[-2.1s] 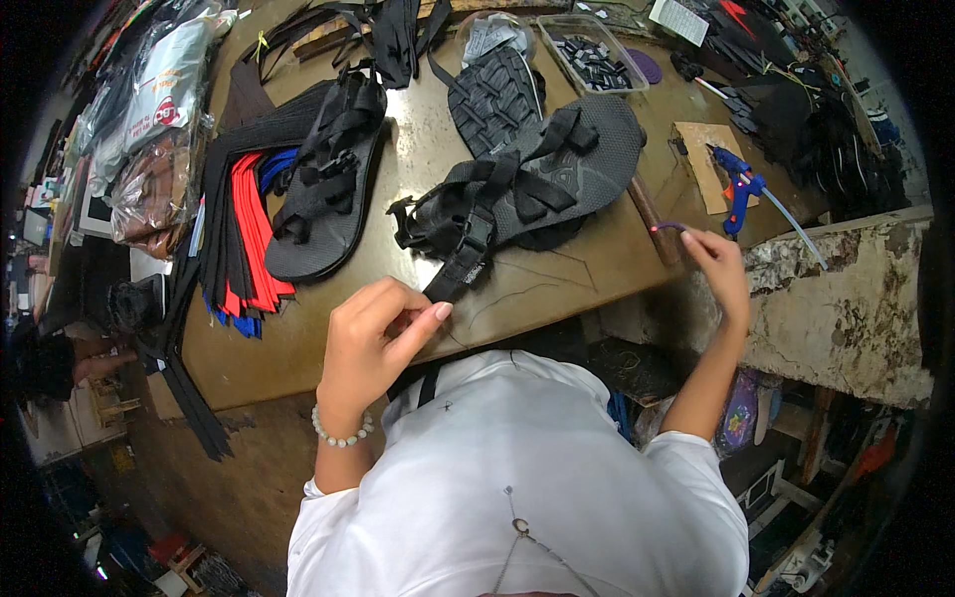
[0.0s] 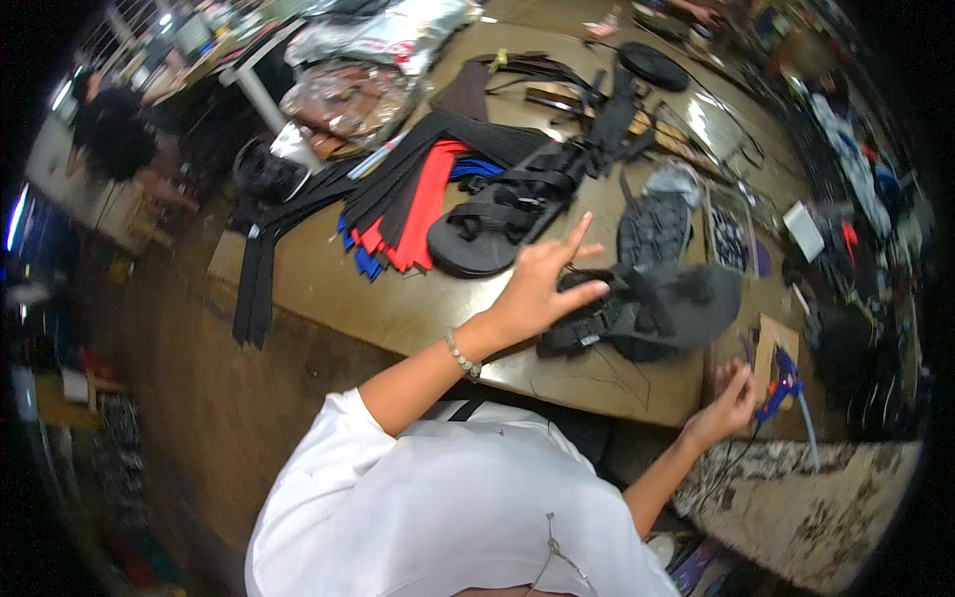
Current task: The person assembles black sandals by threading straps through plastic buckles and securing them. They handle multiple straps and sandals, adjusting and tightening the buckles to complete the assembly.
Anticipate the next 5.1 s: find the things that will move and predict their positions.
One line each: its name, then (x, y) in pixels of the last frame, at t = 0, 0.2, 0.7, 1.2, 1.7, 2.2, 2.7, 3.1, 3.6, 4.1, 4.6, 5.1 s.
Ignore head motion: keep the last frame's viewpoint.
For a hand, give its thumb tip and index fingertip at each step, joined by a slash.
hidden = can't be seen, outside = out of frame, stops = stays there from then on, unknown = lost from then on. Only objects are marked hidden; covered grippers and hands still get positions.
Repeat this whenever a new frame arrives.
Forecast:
black strap sandal: (642, 309) (656, 308) (639, 149) (292, 121) (298, 132) stops
black strap sandal: (654, 239) (654, 239) (654, 239) (654, 239) (654, 239) (609, 277) (617, 308) (617, 305) (610, 283) (600, 288) (590, 289) (589, 287)
smoldering purple cord: (748, 355) (730, 364) (735, 368) (725, 364) (723, 376) (722, 366) (731, 351) (751, 340) (731, 322) (728, 306) (488, 317) (487, 329)
left hand: (601, 289)/(595, 219) (619, 329)/(651, 227) (588, 235)/(580, 107) (297, 102)/(263, 122) (589, 239)/(590, 212) (590, 260)/(607, 217) (580, 261)/(602, 254) (601, 427)/(616, 418) (615, 329)/(652, 317) (442, 321)/(434, 313) (447, 333)/(446, 321) (450, 326)/(446, 321)
right hand: (746, 370)/(736, 364) (729, 383)/(723, 378) (733, 387)/(726, 381) (724, 383)/(718, 378) (716, 387)/(714, 380) (718, 386)/(714, 378) (730, 366)/(730, 355) (746, 350)/(745, 343) (732, 328)/(728, 329) (734, 311)/(731, 320) (496, 329)/(495, 329) (488, 334)/(494, 339)

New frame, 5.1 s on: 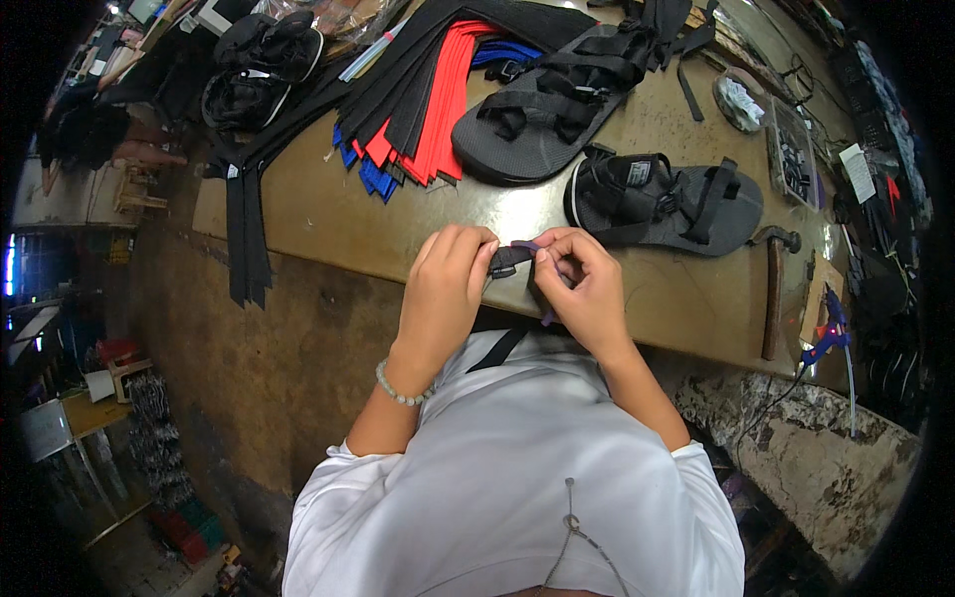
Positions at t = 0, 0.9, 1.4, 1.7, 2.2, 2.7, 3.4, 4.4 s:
smoldering purple cord: (536, 248) (535, 259) (526, 270) (523, 270) (555, 231) (580, 200) (538, 256) (547, 242)
left hand: (492, 248)/(485, 241) (438, 309)/(420, 303) (484, 285)/(479, 277) (482, 284)/(476, 278) (479, 265)/(475, 238) (483, 286)/(487, 257) (503, 278)/(500, 258) (502, 262)/(508, 247)
right hand: (538, 254)/(544, 260) (534, 268)/(547, 268) (529, 281)/(545, 279) (529, 280)/(543, 278) (558, 248)/(555, 244) (582, 221)/(579, 218) (539, 270)/(548, 268) (547, 258)/(550, 258)

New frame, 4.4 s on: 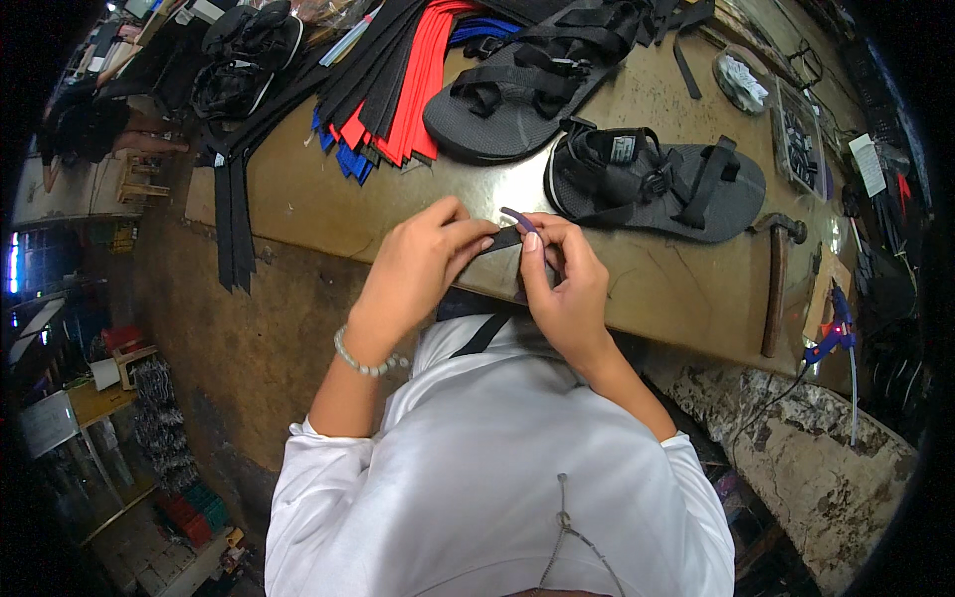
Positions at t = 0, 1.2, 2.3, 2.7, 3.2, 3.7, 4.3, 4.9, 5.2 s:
smoldering purple cord: (527, 224) (516, 244) (528, 222) (514, 247) (512, 240) (497, 249) (508, 239) (498, 248) (491, 250)
left hand: (480, 244)/(487, 228) (474, 233)/(469, 229) (451, 292)/(446, 285) (470, 247)/(469, 234) (441, 237)/(436, 231) (458, 253)/(453, 245) (471, 254)/(453, 243) (454, 255)/(449, 248) (449, 258)/(445, 251)
right hand: (527, 240)/(531, 240) (512, 256)/(529, 257) (526, 240)/(529, 239) (513, 260)/(527, 258) (510, 254)/(526, 255) (504, 263)/(521, 257) (510, 254)/(524, 253) (503, 262)/(519, 261) (500, 264)/(513, 260)

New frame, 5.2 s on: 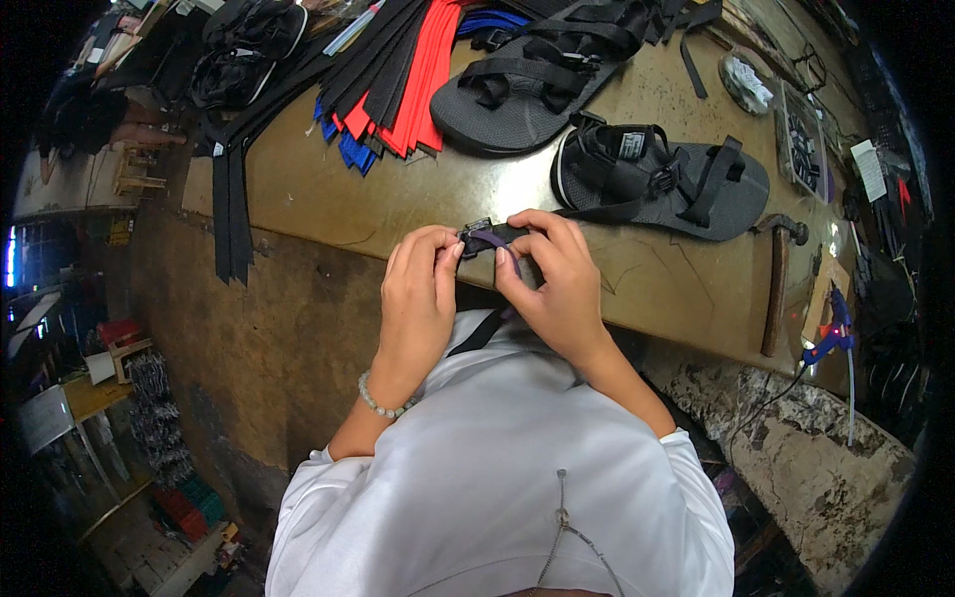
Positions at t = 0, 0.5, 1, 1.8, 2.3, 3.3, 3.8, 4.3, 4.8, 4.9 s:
black strap sandal: (661, 181) (662, 182) (663, 182) (660, 181) (666, 183) (697, 185) (647, 194) (662, 186) stops
smoldering purple cord: (498, 243) (527, 215) (542, 229) (511, 253) (527, 239) (792, 244) stops
left hand: (453, 252)/(449, 244) (384, 272)/(375, 276) (460, 254)/(457, 237) (473, 271)/(470, 259) (388, 238)/(396, 236) (608, 320)/(637, 259) (439, 75)/(454, 22) (628, 178)/(616, 161) (623, 182)/(613, 170) (622, 185)/(611, 170)
right hand: (504, 258)/(518, 255) (531, 232)/(535, 235) (541, 245)/(540, 238) (511, 264)/(524, 255) (540, 257)/(539, 255) (652, 201)/(653, 163) (632, 179)/(640, 143) (671, 174)/(665, 134) (655, 202)/(664, 152) (654, 206)/(666, 147)

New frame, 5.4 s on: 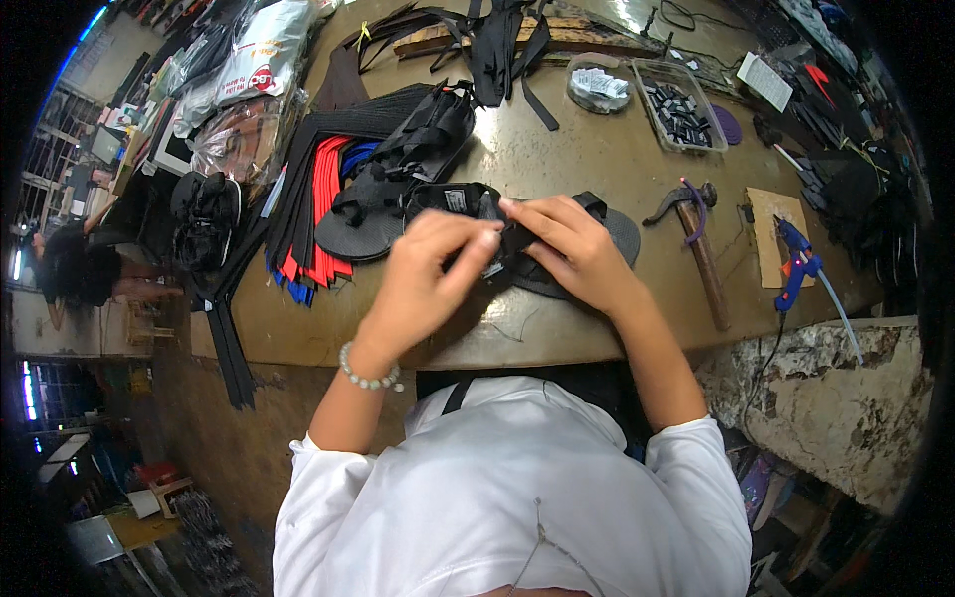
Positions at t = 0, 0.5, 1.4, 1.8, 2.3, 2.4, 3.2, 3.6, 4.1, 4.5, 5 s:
black strap sandal: (519, 242) (503, 249) (545, 269) (582, 267) (529, 271) (275, 161) (178, 222) stops
black strap sandal: (397, 170) (397, 170) (397, 170) (397, 170) (397, 170) (397, 170) (410, 166) (492, 205) (487, 205) (471, 191) (476, 192)
smoldering purple cord: (698, 212) (698, 212) (698, 212) (698, 212) (698, 212) (698, 212) (698, 212) (698, 212) (693, 205) (499, 260) (497, 245)
left hand: (481, 233)/(481, 224) (458, 240)/(451, 233) (552, 316)/(516, 289) (570, 307)/(549, 265) (462, 346)/(472, 240) (262, 288)/(224, 214) (438, 212)/(419, 119) (510, 204)/(483, 161) (466, 295)/(459, 268) (441, 296)/(434, 281) (471, 285)/(463, 274)
right hand: (534, 248)/(511, 198) (560, 232)/(551, 194) (595, 259)/(593, 236) (617, 239)/(608, 198) (704, 286)/(708, 273) (697, 284)/(699, 272) (685, 284)/(684, 272) (722, 218)/(729, 219) (710, 209)/(716, 207) (524, 266)/(523, 256) (507, 250)/(511, 254)

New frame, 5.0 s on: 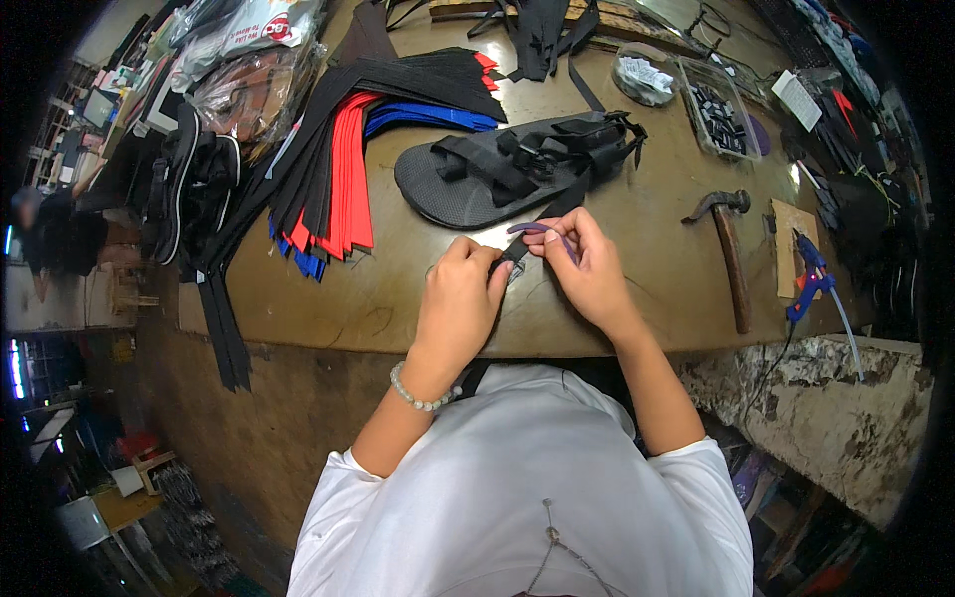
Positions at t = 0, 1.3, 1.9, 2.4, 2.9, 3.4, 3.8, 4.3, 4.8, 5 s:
smoldering purple cord: (542, 228) (540, 249) (543, 219) (548, 247) (546, 251) (548, 247) (548, 250) (547, 238) (531, 247) (526, 249)
left hand: (504, 267)/(494, 255) (491, 263)/(482, 262) (517, 328)/(509, 329) (502, 273)/(499, 267) (491, 269)/(488, 266) (497, 258)/(491, 254) (500, 257)/(493, 255) (490, 264)/(484, 260) (474, 274)/(471, 268) (478, 274)/(476, 267)
right hand: (545, 233)/(547, 238) (538, 254)/(544, 249) (546, 227)/(546, 231) (543, 249)/(551, 253) (541, 255)/(551, 258) (544, 253)/(552, 253) (542, 255)/(553, 257) (539, 244)/(547, 246) (529, 256)/(538, 252) (525, 258)/(529, 248)

